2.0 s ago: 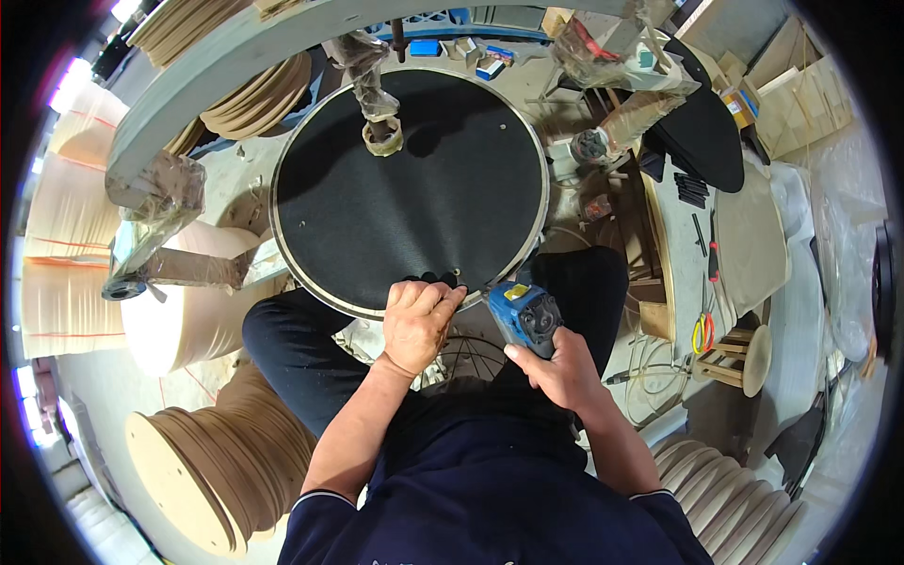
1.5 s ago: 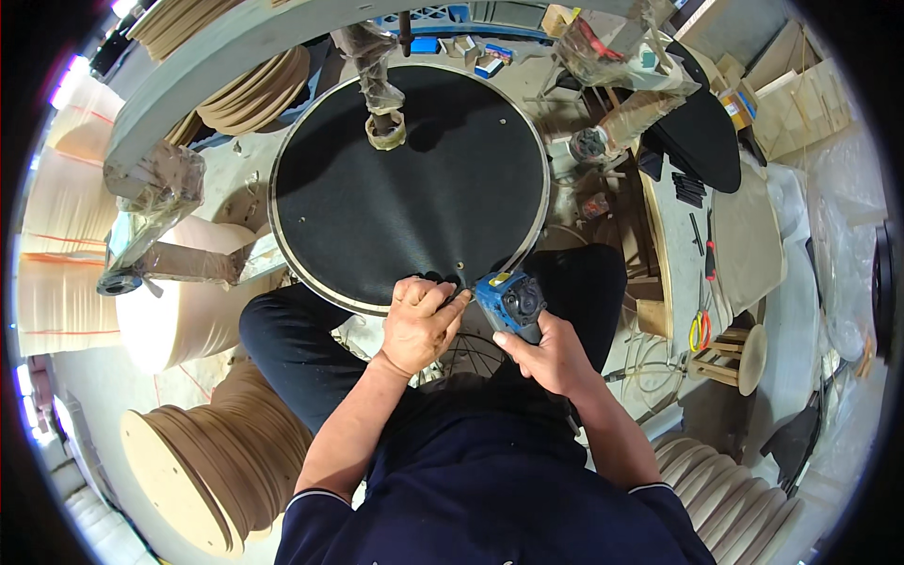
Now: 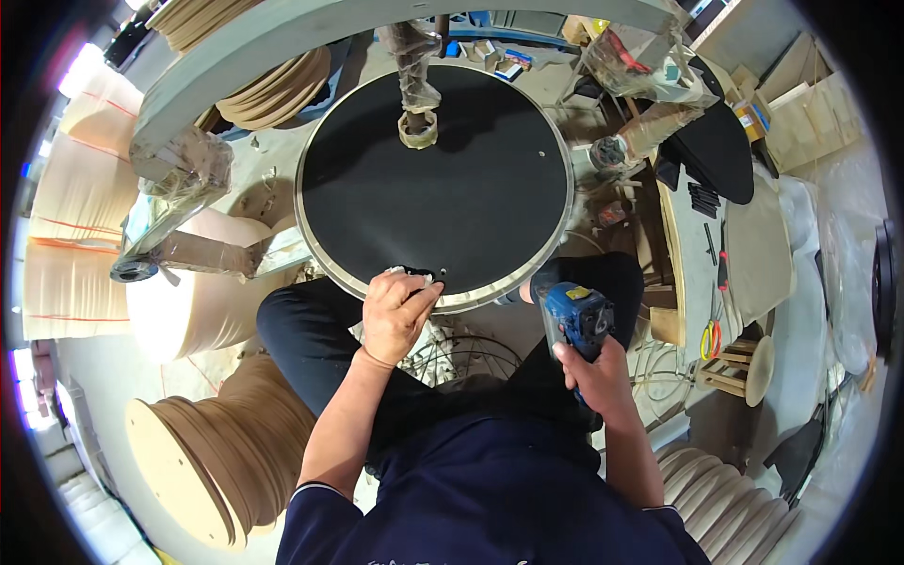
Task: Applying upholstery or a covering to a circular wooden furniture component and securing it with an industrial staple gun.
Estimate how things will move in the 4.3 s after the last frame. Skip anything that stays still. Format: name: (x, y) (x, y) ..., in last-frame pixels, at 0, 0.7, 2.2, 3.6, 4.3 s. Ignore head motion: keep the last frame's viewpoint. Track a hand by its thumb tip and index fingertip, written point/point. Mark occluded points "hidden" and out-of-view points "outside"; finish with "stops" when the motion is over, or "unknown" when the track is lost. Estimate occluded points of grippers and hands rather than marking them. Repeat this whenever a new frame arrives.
blue pneumatic staple gun: (573, 321) (551, 318) (602, 314) (574, 319) (551, 323)
left hand: (434, 298)/(438, 287) (456, 299)/(462, 289) (531, 288)/(534, 278) (425, 302)/(426, 287) (437, 306)/(446, 292)
right hand: (557, 348)/(560, 340) (535, 348)/(543, 345) (583, 325)/(580, 321) (557, 350)/(558, 338) (536, 351)/(544, 362)

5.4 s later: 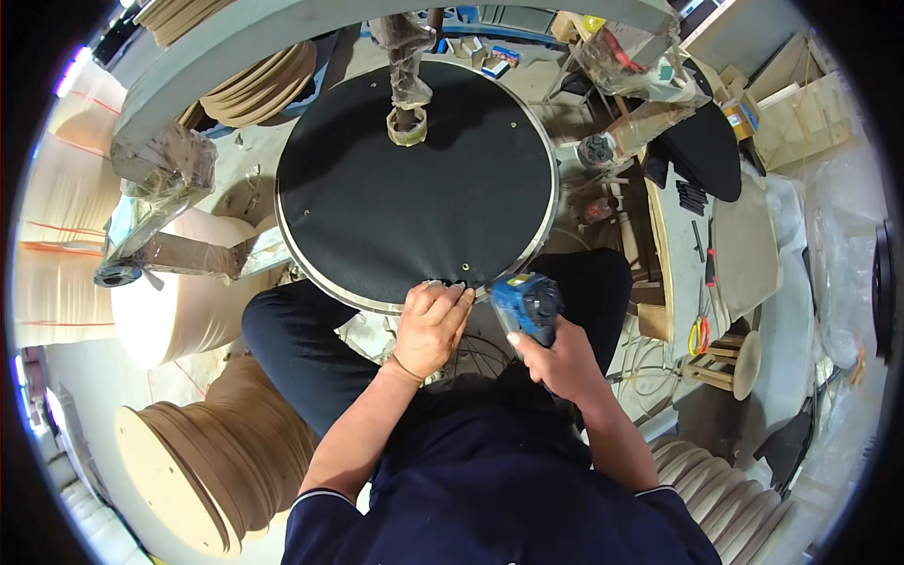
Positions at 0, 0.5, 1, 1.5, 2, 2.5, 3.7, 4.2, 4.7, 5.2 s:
blue pneumatic staple gun: (525, 307) (547, 301) (555, 295) (553, 303) (558, 300) (556, 288) (524, 302) (523, 302) (538, 295) (534, 299)
left hand: (465, 312)/(474, 293) (425, 311)/(425, 289) (436, 314)/(437, 294) (406, 310)/(410, 300) (412, 320)/(420, 303) (414, 324)/(423, 306) (451, 329)/(461, 298) (476, 332)/(487, 298) (406, 326)/(410, 303) (421, 335)/(433, 311)
right hand: (514, 335)/(524, 340) (532, 326)/(536, 328) (539, 319)/(546, 325) (537, 330)/(541, 329) (542, 326)/(545, 321) (542, 312)/(550, 318) (512, 331)/(527, 339) (512, 331)/(526, 336) (524, 321)/(534, 322) (519, 324)/(532, 328)

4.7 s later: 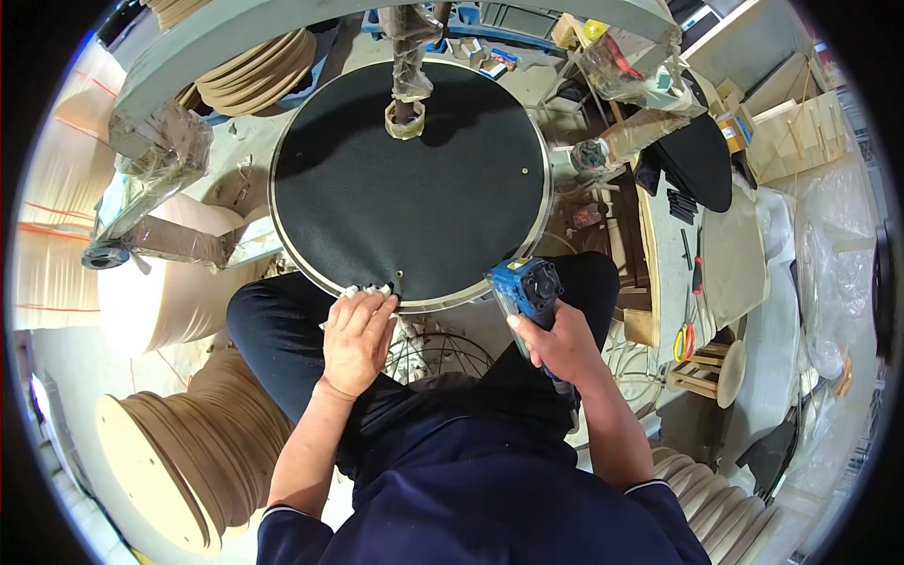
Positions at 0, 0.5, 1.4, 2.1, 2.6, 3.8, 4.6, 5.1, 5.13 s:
blue pneumatic staple gun: (525, 295) (521, 299) (546, 305) (531, 312) (552, 293) (522, 298) (512, 299) (536, 300) (537, 300)
left hand: (392, 322)/(396, 298) (407, 332)/(419, 308) (405, 319)/(419, 295) (387, 307)/(394, 293) (388, 328)/(400, 298) (428, 335)/(442, 302) (457, 330)/(470, 306) (429, 305)/(436, 279) (430, 304)/(438, 279)
right hand: (511, 320)/(521, 322) (505, 323)/(518, 327) (526, 328)/(535, 336) (514, 341)/(522, 348) (534, 316)/(536, 314) (507, 323)/(520, 331) (501, 327)/(516, 333) (523, 324)/(527, 331) (523, 324)/(527, 330)

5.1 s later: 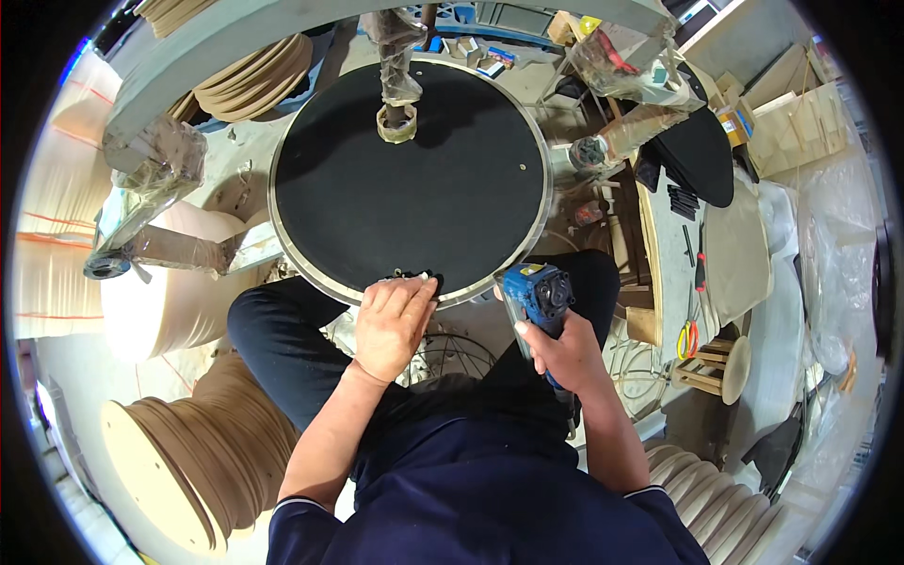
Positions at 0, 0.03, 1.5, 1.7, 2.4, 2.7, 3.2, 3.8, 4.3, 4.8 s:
blue pneumatic staple gun: (535, 301) (536, 301) (523, 295) (509, 296) (546, 306) (533, 310) (522, 312) (524, 313) (549, 284) (534, 286)
left hand: (427, 307)/(434, 282) (429, 307)/(436, 282) (438, 337)/(451, 302) (443, 337)/(457, 302) (367, 301)/(378, 278) (358, 291)/(360, 272) (359, 294)/(364, 278) (377, 305)/(383, 288) (388, 315)/(395, 294) (397, 315)/(403, 294)
right hand: (522, 326)/(526, 332) (522, 325)/(526, 331) (509, 321)/(522, 327) (498, 324)/(512, 329) (528, 329)/(532, 330) (514, 335)/(525, 343) (507, 339)/(517, 344) (506, 341)/(521, 349) (533, 305)/(540, 313) (517, 311)/(528, 314)

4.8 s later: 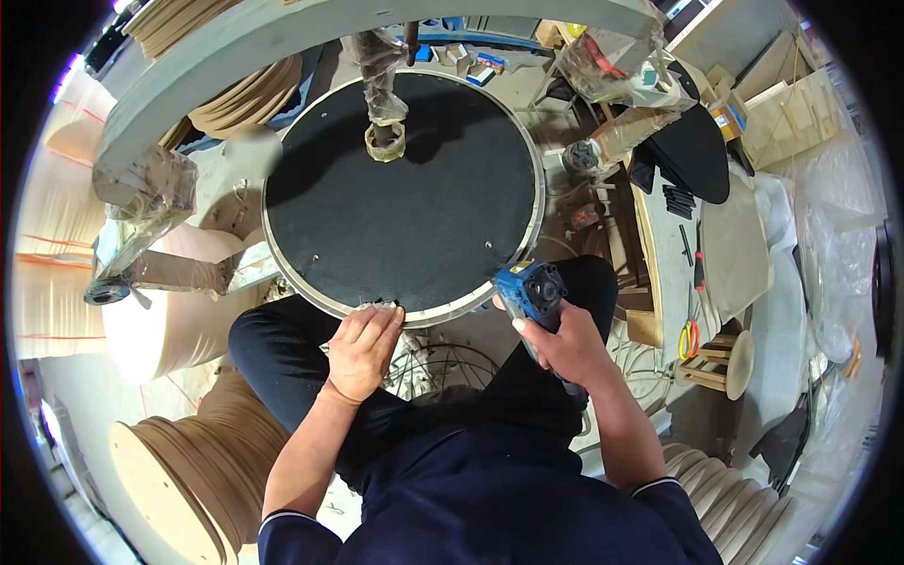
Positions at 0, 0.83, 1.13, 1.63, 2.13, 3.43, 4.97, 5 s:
blue pneumatic staple gun: (531, 297) (497, 307) (491, 307) (526, 307) (519, 304) (525, 321) (526, 296) (526, 296)
left hand: (396, 331)/(401, 310) (436, 340)/(446, 303) (445, 342)/(456, 308) (444, 343)/(455, 323) (391, 334)/(394, 317) (353, 319)/(359, 304) (390, 337)/(399, 315) (390, 338)/(399, 315)
right hand: (515, 323)/(527, 325) (485, 337)/(499, 339) (481, 340)/(496, 340) (510, 331)/(521, 339) (501, 329)/(513, 330) (512, 349)/(518, 349) (512, 320)/(523, 325) (513, 319)/(523, 324)

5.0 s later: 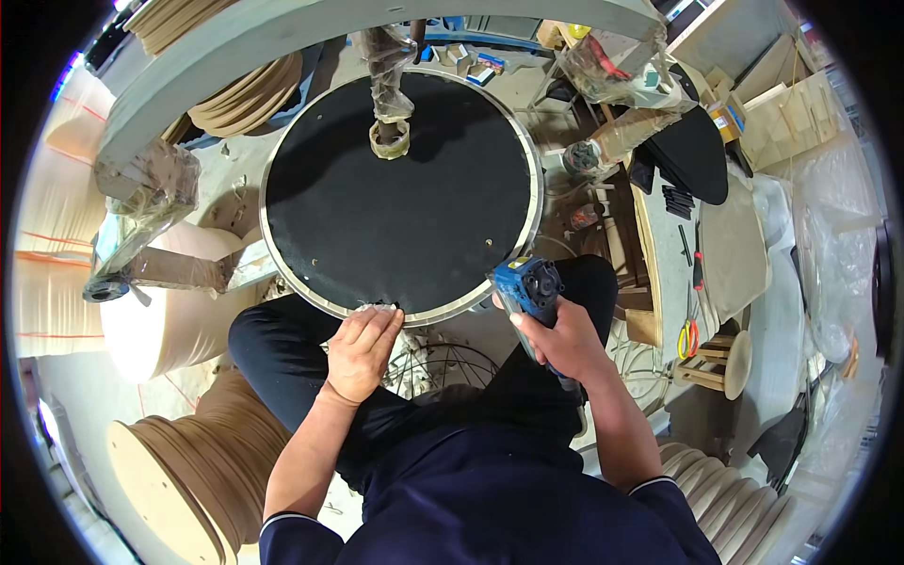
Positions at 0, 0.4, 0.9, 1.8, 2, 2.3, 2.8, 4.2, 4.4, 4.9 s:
blue pneumatic staple gun: (527, 294) (512, 301) (503, 308) (517, 306) (514, 308) (514, 308) (504, 312) (669, 279) (677, 287) (682, 293)
left hand: (391, 336)/(400, 314) (406, 335)/(415, 312) (431, 340)/(439, 308) (442, 340)/(451, 329) (395, 325)/(393, 304) (386, 334)/(383, 313) (416, 339)/(417, 321) (400, 355)/(407, 338) (358, 335)/(358, 316) (301, 230)/(272, 218)
right hand: (514, 317)/(524, 322) (503, 327)/(517, 329) (493, 336)/(509, 338) (504, 330)/(517, 334) (506, 329)/(517, 336) (503, 332)/(515, 335) (496, 336)/(509, 339) (661, 300)/(676, 280) (645, 287)/(661, 272) (538, 204)/(549, 186)

